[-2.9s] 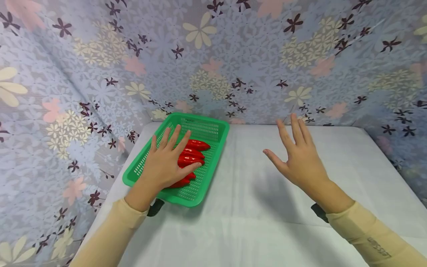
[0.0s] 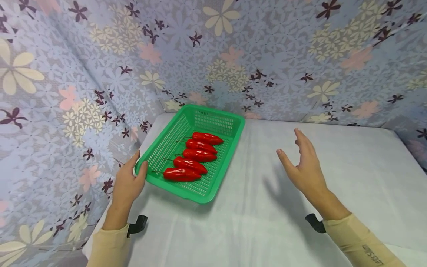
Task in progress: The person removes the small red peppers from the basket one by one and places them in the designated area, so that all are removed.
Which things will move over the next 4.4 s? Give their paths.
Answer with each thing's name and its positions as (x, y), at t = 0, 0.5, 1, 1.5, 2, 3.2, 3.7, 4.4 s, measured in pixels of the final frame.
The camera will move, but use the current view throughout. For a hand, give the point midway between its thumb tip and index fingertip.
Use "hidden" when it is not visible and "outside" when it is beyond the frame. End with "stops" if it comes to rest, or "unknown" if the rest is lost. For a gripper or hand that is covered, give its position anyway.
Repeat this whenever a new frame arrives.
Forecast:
right hand: (290, 139) (280, 138) (265, 135) (248, 129) (234, 125) (213, 124) (210, 126) (210, 129)

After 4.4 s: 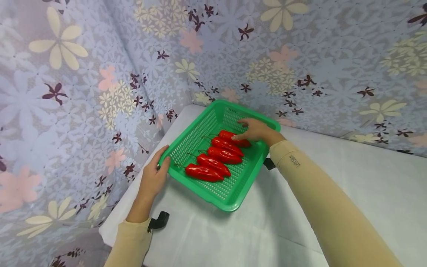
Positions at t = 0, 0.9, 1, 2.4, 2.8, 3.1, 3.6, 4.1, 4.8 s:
small red pepper: (233, 138) (233, 140) (233, 140) (231, 139) (233, 138) (233, 135) (237, 126) (244, 120) (265, 119)

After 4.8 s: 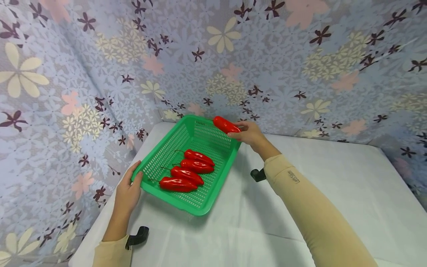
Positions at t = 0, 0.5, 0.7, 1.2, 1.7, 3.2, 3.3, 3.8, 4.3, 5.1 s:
small red pepper: (227, 126) (245, 128) (254, 130) (272, 141) (287, 151) (291, 165) (291, 166) (291, 165) stops
right hand: (236, 129) (251, 132) (257, 134) (273, 146) (285, 155) (287, 169) (287, 169) (287, 167) (292, 160) (292, 155)

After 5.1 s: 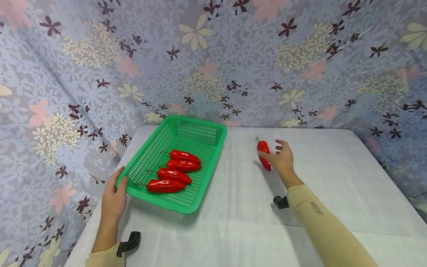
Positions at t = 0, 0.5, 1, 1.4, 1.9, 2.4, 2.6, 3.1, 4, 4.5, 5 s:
right hand: (274, 146) (268, 145) (260, 144) (259, 142) (252, 141) (244, 139) (241, 138) (234, 136) (222, 136) (216, 136) (208, 135)

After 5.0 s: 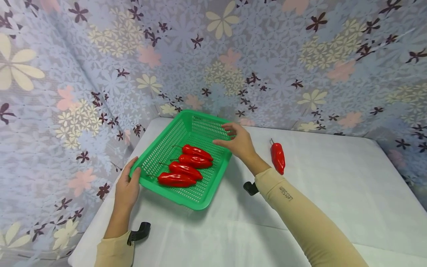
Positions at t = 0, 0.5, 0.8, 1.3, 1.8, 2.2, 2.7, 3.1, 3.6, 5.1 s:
left hand: (144, 160) (144, 155) (144, 152) stops
right hand: (223, 134) (212, 132) (208, 130) (200, 136) (200, 138) (200, 140) (200, 142) (203, 145) (204, 145) (200, 140)

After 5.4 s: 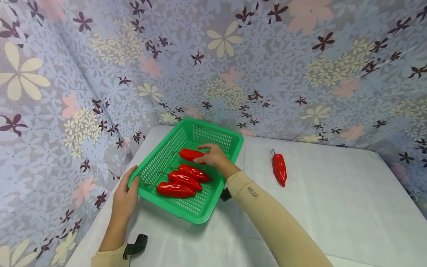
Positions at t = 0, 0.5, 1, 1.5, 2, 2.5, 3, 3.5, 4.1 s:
small red pepper: (193, 156) (196, 146) (203, 134) (212, 131) (226, 128) (239, 126) (256, 128) (270, 133) (284, 142)
right hand: (202, 153) (204, 147) (211, 136) (219, 133) (232, 131) (246, 129) (262, 131) (277, 135) (291, 146)

